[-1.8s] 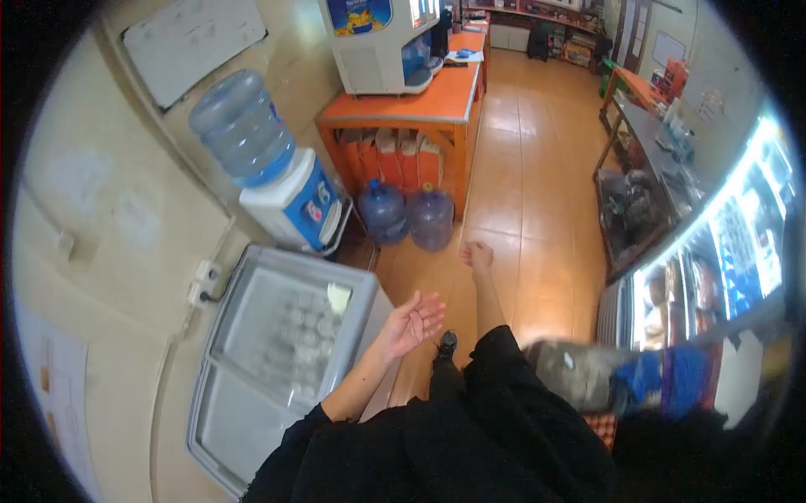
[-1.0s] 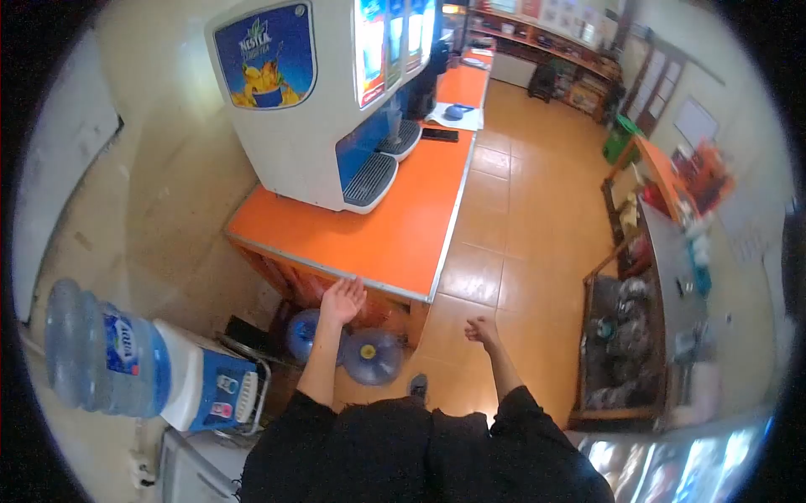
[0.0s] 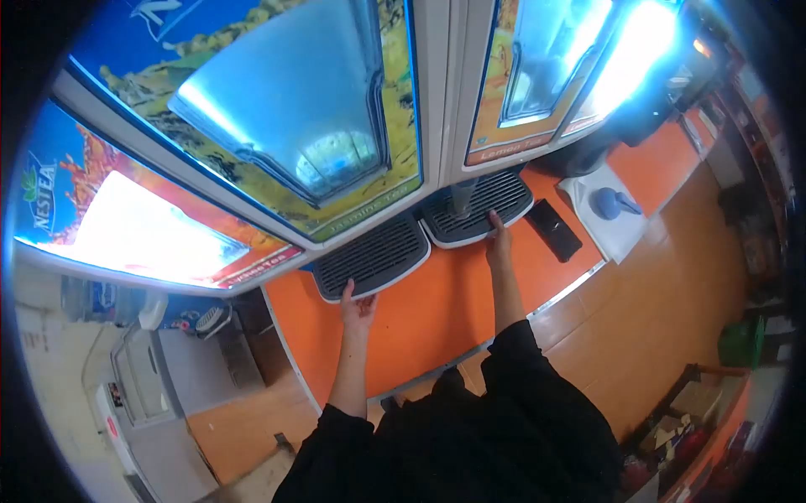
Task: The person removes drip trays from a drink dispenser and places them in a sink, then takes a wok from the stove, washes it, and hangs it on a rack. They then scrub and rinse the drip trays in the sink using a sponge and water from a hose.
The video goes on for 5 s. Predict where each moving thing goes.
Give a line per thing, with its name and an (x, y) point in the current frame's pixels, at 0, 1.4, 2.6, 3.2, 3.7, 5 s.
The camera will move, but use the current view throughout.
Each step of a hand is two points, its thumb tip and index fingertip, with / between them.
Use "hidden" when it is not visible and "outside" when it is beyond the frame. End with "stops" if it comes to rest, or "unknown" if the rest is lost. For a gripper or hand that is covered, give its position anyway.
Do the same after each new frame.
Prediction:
grey slotted drip tray: (371, 258) (311, 362) (289, 392) (284, 427) (282, 479) outside
grey slotted drip tray: (479, 209) (414, 271) (389, 319) (389, 319) (389, 319) (324, 394)
clear plastic cup: (462, 197) (448, 300) (384, 409) hidden hidden hidden
left hand: (350, 282)/(360, 281) (300, 391)/(304, 381) (285, 420)/(289, 408) (286, 454)/(288, 443) (288, 497)/(288, 488) outside
right hand: (493, 215)/(492, 211) (434, 278)/(428, 275) (394, 369)/(407, 348) (372, 414)/(374, 409) (364, 436)/(366, 432) (324, 404)/(338, 389)

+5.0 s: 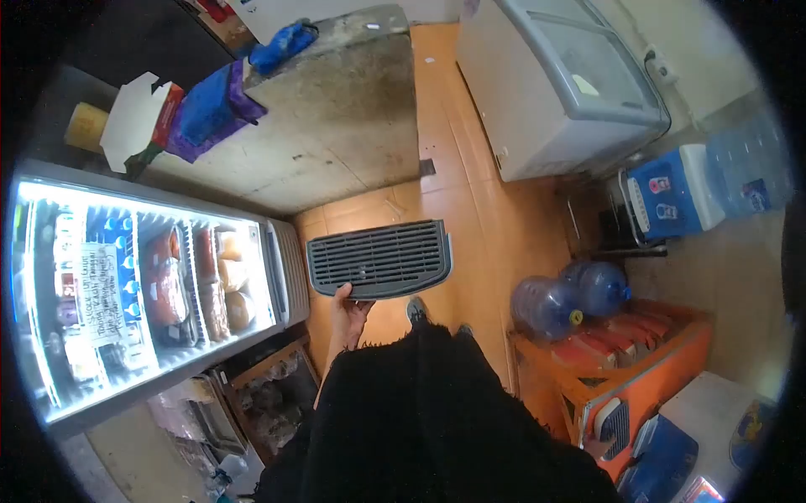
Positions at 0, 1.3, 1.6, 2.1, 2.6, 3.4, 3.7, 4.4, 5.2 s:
grey slotted drip tray: (378, 259) (320, 214) (321, 207) (310, 229) (316, 251) (323, 219) (324, 193) (303, 183) (282, 138)
grey slotted drip tray: (612, 428) (398, 9) (373, 15) (364, 18) stops
clear plastic cup: hidden hidden hidden hidden (377, 212) (472, 180) (463, 23) outside outside
left hand: (350, 286)/(354, 274) (302, 245)/(309, 238) (309, 238)/(314, 232) (300, 253)/(305, 250) (309, 267)/(311, 266) (313, 240)/(316, 236) (305, 221)/(311, 216) (277, 216)/(287, 210) (257, 171)/(266, 171)
right hand: (608, 429)/(603, 427) (417, 3)/(413, 12) outside/(388, 10) (407, 82)/(405, 83) (391, 208)/(395, 200) (461, 164)/(463, 167) (449, 18)/(462, 10) outside outside

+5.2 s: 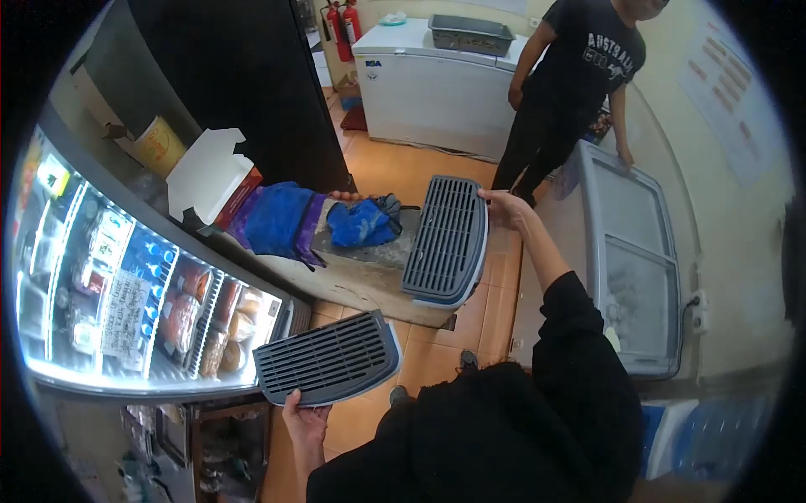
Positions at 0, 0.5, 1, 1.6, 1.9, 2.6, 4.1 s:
grey slotted drip tray: (327, 360) (351, 358) (354, 352) (363, 297) (403, 210) (385, 74) (264, 36)
grey slotted drip tray: (446, 240) (444, 242) (447, 243) (462, 216) (475, 153) (420, 57) (290, 30)
clear plastic cup: (496, 216) (498, 227) (494, 218) (498, 190) (507, 140) (440, 57) (300, 29)
left hand: (300, 392)/(306, 375) (339, 400)/(337, 384) (340, 392)/(338, 377) (359, 325)/(352, 317) (417, 212)/(401, 218) (380, 66)/(379, 75) (257, 33)/(258, 37)
right hand: (481, 189)/(474, 200) (478, 188)/(471, 191) (467, 194)/(458, 195) (475, 168)/(470, 172) (489, 121)/(485, 124) (431, 45)/(430, 48) (300, 23)/(300, 25)

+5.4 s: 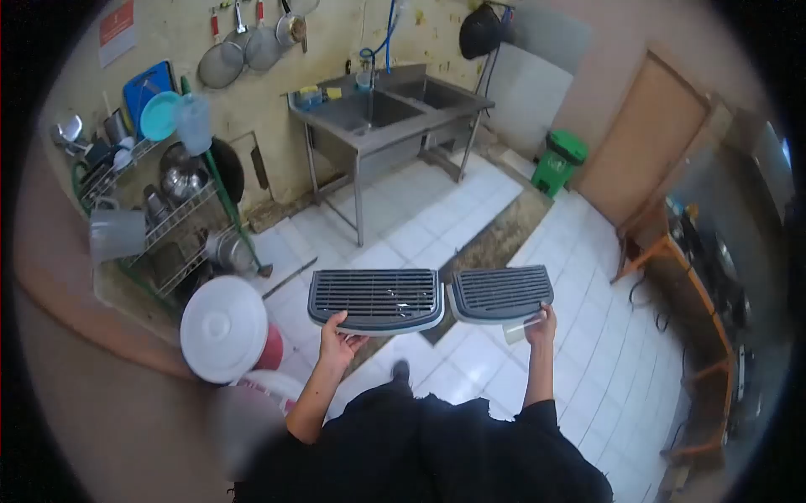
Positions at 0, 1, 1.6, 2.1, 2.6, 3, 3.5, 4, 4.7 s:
grey slotted drip tray: (375, 299) (363, 103) (355, 141) (365, 165) stops
grey slotted drip tray: (501, 293) (402, 97) (378, 131) (389, 149) (387, 153) (381, 144) (369, 134) (369, 141) (361, 147)
clear plastic cup: (520, 329) (417, 101) (394, 128) hidden hidden hidden hidden hidden hidden
left hand: (343, 314)/(349, 314) (365, 95)/(356, 102) (366, 126)/(355, 125) (356, 153)/(346, 162) (384, 145)/(385, 152) (384, 132)/(379, 143) (369, 121)/(361, 129) (382, 133)/(382, 134) (383, 84)/(388, 85)
right hand: (541, 301)/(540, 301) (411, 85)/(416, 83) (377, 124)/(376, 118) (378, 142)/(378, 141) (385, 142)/(386, 147) (380, 132)/(382, 137) (386, 131)/(389, 132) (390, 93)/(391, 95) (384, 82)/(384, 80)

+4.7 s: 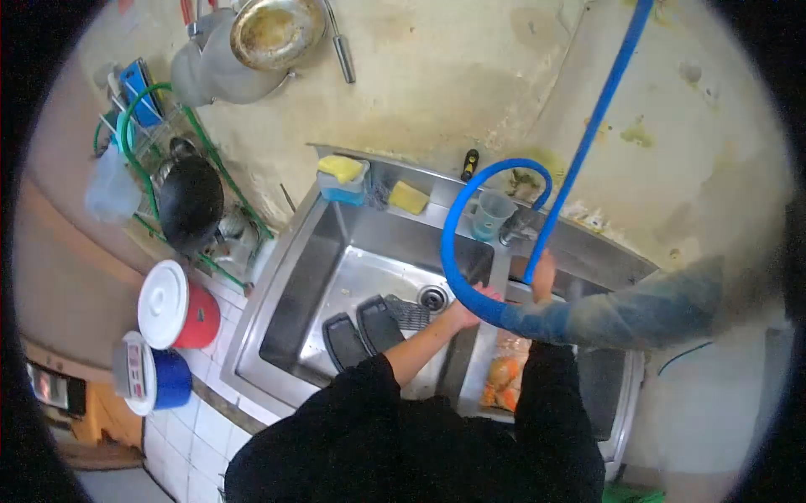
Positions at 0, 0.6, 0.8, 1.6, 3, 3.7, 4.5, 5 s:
blue water hose: (579, 157) (500, 167) (497, 141) (505, 183) (503, 219) (505, 238) hidden hidden
left hand: (479, 283)/(494, 290) (449, 252)/(467, 250) (436, 249)/(450, 247) (469, 300)/(475, 303) (448, 308)/(461, 312) (445, 316)/(439, 323) (204, 445)/(191, 422) (120, 445)/(110, 439)
right hand: (526, 257)/(535, 252) (488, 256)/(475, 255) (478, 289)/(465, 288) (499, 304)/(484, 310) (439, 300)/(440, 306) (545, 238)/(541, 236) (224, 360)/(229, 356) (105, 441)/(110, 443)

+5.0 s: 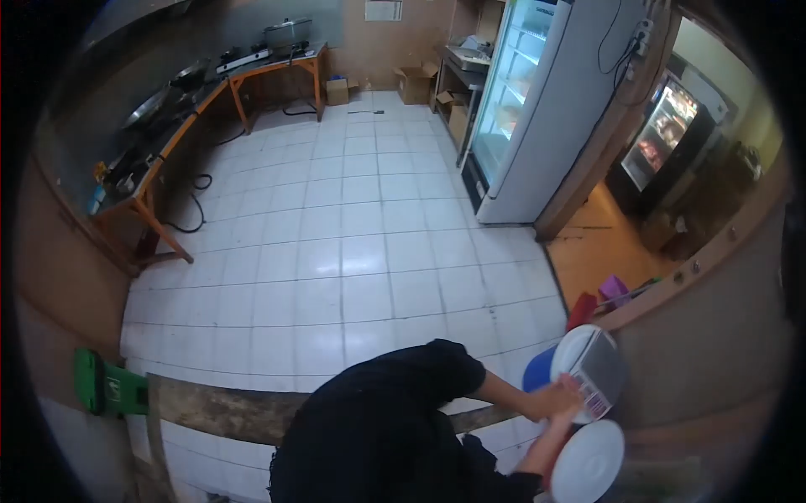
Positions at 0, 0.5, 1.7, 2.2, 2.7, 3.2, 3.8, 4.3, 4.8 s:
blue cloth with black trim: hidden hidden hidden hidden (652, 116) (654, 120) (664, 157) (673, 202) (649, 198)
left hand: (553, 414)/(573, 402) (601, 204)/(597, 206) (649, 151)/(644, 151) (639, 121)/(636, 119) (645, 117)/(644, 117) (650, 121)/(650, 121) (645, 141)/(644, 141) (669, 207)/(668, 206) (645, 204)/(644, 205)
right hand: (581, 393)/(574, 384) (595, 190)/(589, 196) (651, 148)/(649, 150) (676, 189)/(675, 189) (663, 165)/(662, 166) (645, 145)/(644, 146) (637, 166)/(636, 168) (641, 190)/(639, 191) (633, 184)/(628, 186)

